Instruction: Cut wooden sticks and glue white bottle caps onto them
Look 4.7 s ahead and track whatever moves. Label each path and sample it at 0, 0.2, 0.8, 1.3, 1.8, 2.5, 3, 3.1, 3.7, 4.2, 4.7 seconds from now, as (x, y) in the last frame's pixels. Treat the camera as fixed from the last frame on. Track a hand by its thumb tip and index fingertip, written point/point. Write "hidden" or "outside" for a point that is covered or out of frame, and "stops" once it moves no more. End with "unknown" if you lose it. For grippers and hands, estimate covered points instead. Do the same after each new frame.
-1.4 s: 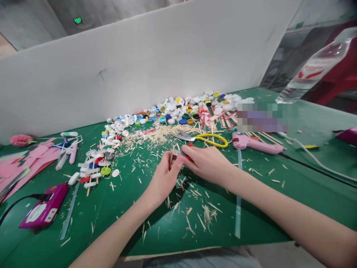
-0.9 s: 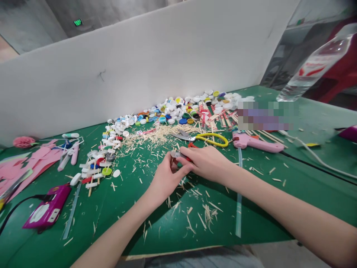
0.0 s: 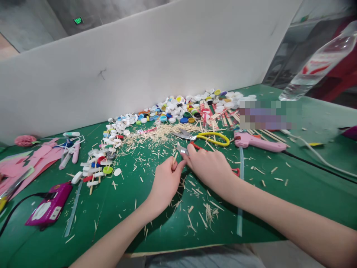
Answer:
red utility knife: (202, 160) (198, 154) (191, 157) (197, 157) (198, 149) (191, 157) (202, 159) (206, 150) (194, 153) (192, 157) (204, 157)
short wooden stick: (175, 158) (171, 155) (174, 156) (172, 155) (175, 149) (174, 155) (172, 157) (173, 154) (172, 150) (172, 155) (170, 154)
left hand: (185, 159)/(174, 170) (181, 154)/(171, 164) (175, 152)/(179, 157) (182, 155)/(175, 163) (178, 153)/(178, 160) (182, 156)/(180, 160) (183, 158)/(175, 165) (181, 156)/(172, 166) (173, 151)/(174, 160) (183, 156)/(180, 158) (180, 156)/(168, 165)
right hand: (186, 154)/(192, 153) (187, 148)/(194, 148) (180, 157)/(186, 155) (182, 157)/(187, 154) (190, 144)/(197, 146) (181, 157)/(185, 156) (186, 152)/(192, 152) (190, 145)/(197, 146) (185, 149)/(192, 150) (182, 157)/(186, 154) (185, 151)/(193, 150)

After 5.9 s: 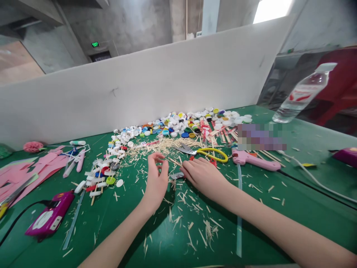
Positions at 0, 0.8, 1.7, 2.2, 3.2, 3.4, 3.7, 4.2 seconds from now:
white bottle cap: hidden hidden (180, 147) (176, 184) (174, 195) stops
left hand: (165, 161)/(163, 158) (183, 129)/(184, 124) (181, 151)/(179, 144) (176, 190)/(179, 181) (177, 206)/(178, 189) (176, 205)/(176, 191) stops
right hand: (181, 170)/(186, 173) (186, 179)/(185, 179) (184, 188)/(180, 185) (198, 154)/(199, 157) (179, 159)/(182, 163) (176, 139)/(177, 143) (188, 162)/(193, 166) (198, 156)/(203, 160)

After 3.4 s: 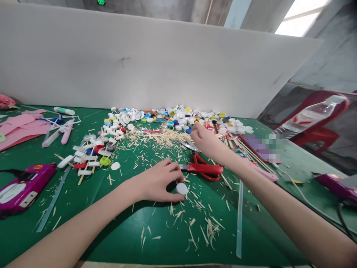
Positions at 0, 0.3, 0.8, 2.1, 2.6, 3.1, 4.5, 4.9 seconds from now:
white bottle cap: (182, 189) (181, 189) (182, 188) (177, 188) (179, 188) (179, 191) (170, 169) (169, 170)
left hand: (184, 200)/(183, 186) (184, 199)/(183, 186) (183, 197)/(183, 186) (180, 195)/(178, 186) (181, 196)/(179, 187) (183, 199)/(178, 189) (173, 175)/(173, 174) (173, 177)/(173, 169)
right hand: (193, 131)/(191, 136) (203, 159)/(203, 163) (216, 154)/(215, 159) (187, 185)/(196, 194) (182, 186)/(192, 191) unknown

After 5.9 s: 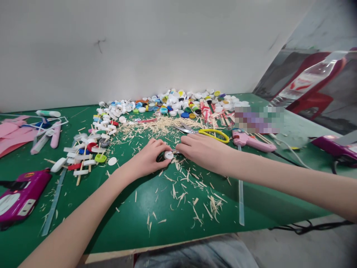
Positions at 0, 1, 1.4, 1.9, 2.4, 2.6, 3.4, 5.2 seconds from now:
white bottle cap: (168, 155) (168, 144) (172, 146) (172, 146) (177, 149) (182, 150) (181, 150) (178, 148)
left hand: (170, 160)/(172, 154) (171, 147)/(169, 139) (176, 151)/(175, 144) (179, 150)/(176, 145) (183, 153)/(180, 148) (189, 156)/(183, 150) (182, 149)/(182, 147) (176, 143)/(180, 149)
right hand: (185, 151)/(181, 152) (173, 154)/(175, 155) (179, 141)/(180, 153) (177, 142)/(173, 155) (180, 146)/(176, 154) (184, 143)/(187, 154) (177, 137)/(174, 142) (176, 140)/(173, 139)

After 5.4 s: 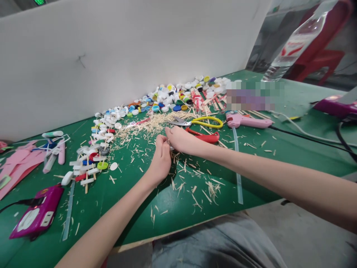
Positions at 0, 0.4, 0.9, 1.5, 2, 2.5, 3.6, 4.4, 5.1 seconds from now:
short wooden stick: (168, 141) (172, 142) (176, 140) (176, 133) (176, 134) (157, 130) (154, 126) (158, 128) (161, 129)
white bottle cap: (170, 145) (174, 145) (178, 139) (178, 131) (178, 132) (158, 124) (154, 119) (159, 121) (162, 121)
scissors with yellow and red handles: (192, 124) (192, 124) (192, 124) (192, 124) (192, 124) (192, 124) (200, 99) (185, 134) (184, 135)
left hand: (166, 140)/(170, 145) (168, 140)/(173, 141) (175, 143)/(175, 142) (169, 139)/(173, 141) (167, 139)/(171, 142) (157, 133)/(159, 135) (154, 130)/(157, 132) (157, 131)/(162, 135) (159, 131)/(163, 138)
right hand: (169, 138)/(166, 137) (169, 133)/(168, 141) (173, 121)/(176, 133) (179, 129)/(167, 129) (177, 124)/(172, 134) (195, 129)/(200, 126) (196, 109)/(200, 104) (185, 148)/(186, 138) (184, 148)/(188, 141)

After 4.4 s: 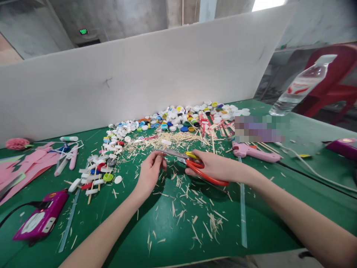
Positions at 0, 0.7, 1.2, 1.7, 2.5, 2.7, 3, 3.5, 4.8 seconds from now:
short wooden stick: (164, 150) (166, 150) (166, 151) (166, 151) (159, 164) (158, 165) hidden hidden hidden
white bottle cap: (166, 143) (168, 143) (168, 143) (169, 143) (158, 163) (157, 164) (157, 163) (172, 139) hidden
scissors with yellow and red handles: (189, 157) (188, 159) (187, 158) (188, 157) (180, 169) (179, 170) (180, 171) (189, 156) (194, 148)
left hand: (162, 153)/(166, 156) (164, 153)/(167, 159) (164, 153)/(167, 160) (164, 154)/(166, 163) (165, 162)/(156, 163) (163, 160)/(156, 165) (161, 158)/(157, 167) (157, 153)/(152, 150) (154, 266)/(161, 234)
right hand: (188, 173)/(190, 161) (186, 173)/(191, 165) (187, 175)/(191, 164) (185, 165)/(193, 164) (183, 176)/(188, 168) (184, 177)/(187, 170) (184, 177)/(188, 171) (186, 162)/(197, 165) (187, 158)/(199, 158)

